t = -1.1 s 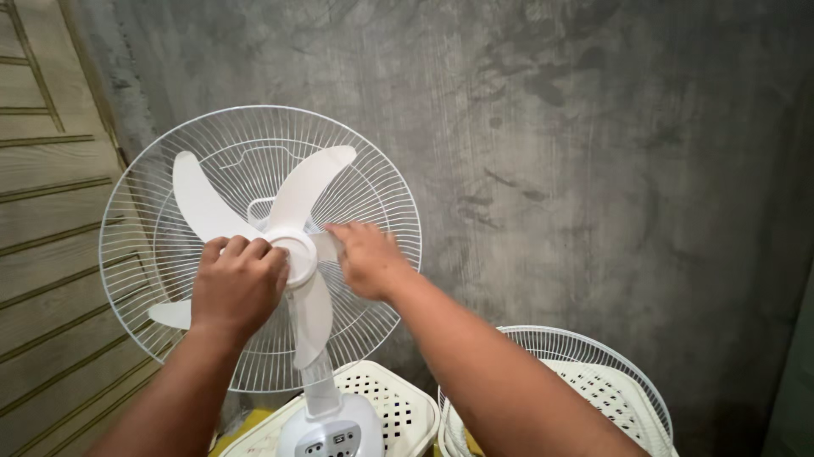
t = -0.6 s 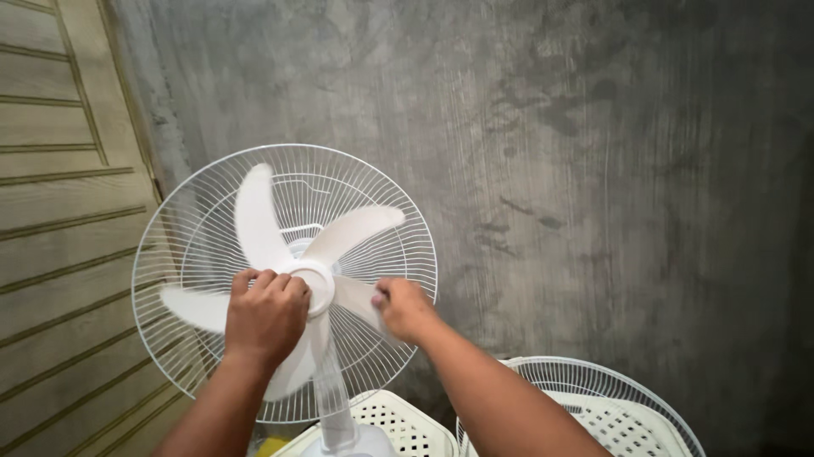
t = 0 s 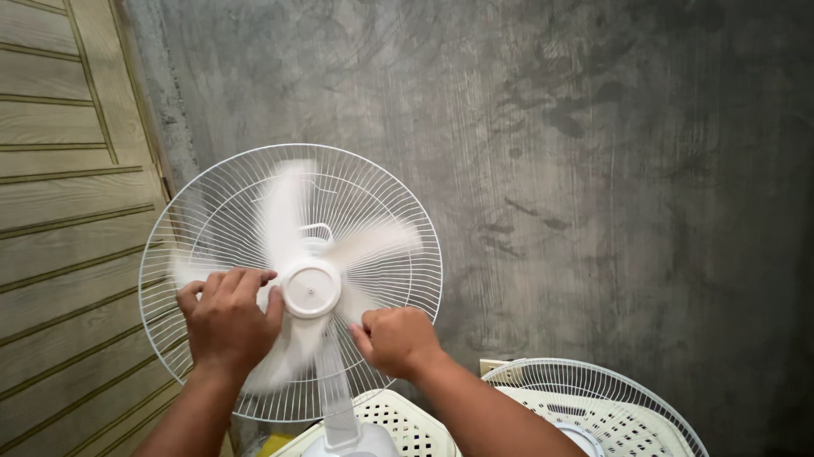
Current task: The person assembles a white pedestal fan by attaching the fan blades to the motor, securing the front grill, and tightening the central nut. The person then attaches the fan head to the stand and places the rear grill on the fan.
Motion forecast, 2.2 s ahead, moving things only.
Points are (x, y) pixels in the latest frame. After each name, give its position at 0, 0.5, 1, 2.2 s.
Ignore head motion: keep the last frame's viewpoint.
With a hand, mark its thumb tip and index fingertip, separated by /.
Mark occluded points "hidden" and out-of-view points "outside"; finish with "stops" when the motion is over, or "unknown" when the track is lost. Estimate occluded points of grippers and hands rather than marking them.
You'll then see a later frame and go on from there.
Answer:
left hand: (275, 290)/(269, 279) (312, 299)/(302, 295) (311, 292)/(301, 292) (307, 300)/(299, 290)
right hand: (352, 326)/(372, 337) (356, 308)/(357, 284) (356, 315)/(357, 284) (344, 282)/(354, 291)

